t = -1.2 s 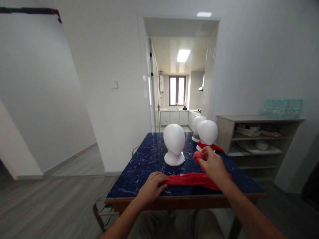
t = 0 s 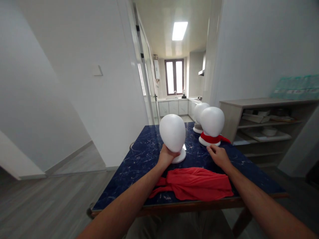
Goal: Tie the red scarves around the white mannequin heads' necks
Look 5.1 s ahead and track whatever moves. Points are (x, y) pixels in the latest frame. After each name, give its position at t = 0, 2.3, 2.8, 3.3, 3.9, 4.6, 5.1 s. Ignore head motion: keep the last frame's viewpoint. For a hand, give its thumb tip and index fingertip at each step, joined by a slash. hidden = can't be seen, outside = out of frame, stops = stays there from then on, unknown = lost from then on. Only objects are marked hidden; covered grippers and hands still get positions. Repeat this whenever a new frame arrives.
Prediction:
white mannequin head: (173, 137) (142, 123) stops
white mannequin head: (212, 125) (212, 125) (203, 124) (171, 130) stops
bright red scarf: (213, 139) (208, 138) (200, 140) (188, 143) (191, 144) (187, 143) (187, 144)
left hand: (180, 153)/(170, 141) (164, 146)/(164, 145) (170, 149)/(168, 143) unknown
right hand: (207, 147)/(210, 153) (205, 136)/(213, 134) (196, 134)/(204, 131) (170, 143)/(175, 135) (184, 148)/(179, 142) (187, 145)/(188, 144) (188, 145)/(186, 142)

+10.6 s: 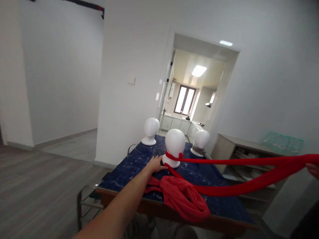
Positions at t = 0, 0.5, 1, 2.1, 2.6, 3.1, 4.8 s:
white mannequin head: (174, 146) (174, 147) (175, 146) (174, 146) (174, 146) (174, 146) (143, 137)
coral red scarf: (181, 197) (181, 197) (181, 197) (179, 198) (167, 186) (178, 192) (178, 192)
bright red scarf: hidden hidden (252, 147) (186, 181) (175, 173) (178, 175) (178, 175)
left hand: (168, 168)/(165, 158) (168, 169)/(165, 158) (167, 170)/(165, 157) (166, 167)/(164, 157) (164, 167)/(162, 157) (175, 161)/(169, 150) (164, 188)/(169, 165)

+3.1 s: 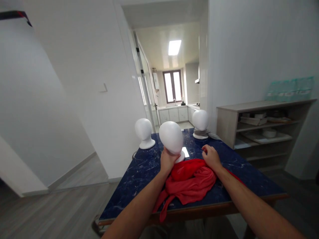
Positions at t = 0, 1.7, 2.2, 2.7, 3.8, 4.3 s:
white mannequin head: (172, 140) (134, 144) stops
white mannequin head: (200, 123) (200, 123) (200, 123) (200, 123) hidden (186, 145)
coral red scarf: (191, 187) (191, 187) (176, 165) (166, 150) stops
bright red scarf: (185, 169) (185, 169) (172, 152) (162, 139) (157, 144) (157, 144)
gray scarf: (201, 133) (201, 133) (201, 133) (201, 133) hidden (211, 153)
left hand: (178, 155)/(168, 146) (172, 191)/(171, 164) unknown
right hand: (205, 153)/(202, 152) (200, 155)/(199, 151) (218, 141)/(218, 139) (215, 146)/(214, 144) unknown

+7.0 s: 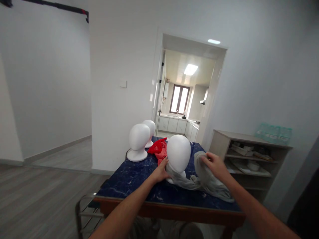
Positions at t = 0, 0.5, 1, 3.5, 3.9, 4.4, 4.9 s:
white mannequin head: hidden (176, 154) hidden (124, 155) stops
gray scarf: (207, 179) (199, 184) (195, 185) (159, 146) stops
right hand: (202, 157)/(202, 160) (187, 186)/(187, 173) (187, 186)/(186, 176) (205, 172)/(207, 172) stops

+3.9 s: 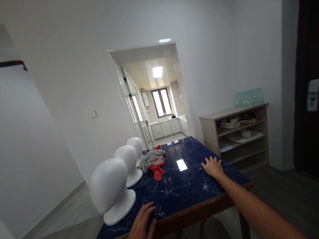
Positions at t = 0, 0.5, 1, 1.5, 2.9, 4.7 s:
left hand: (157, 217)/(160, 205) (155, 178)/(151, 175) (162, 181)/(161, 176) (165, 184)/(166, 174) (157, 178)/(157, 175) (121, 201)/(113, 194)

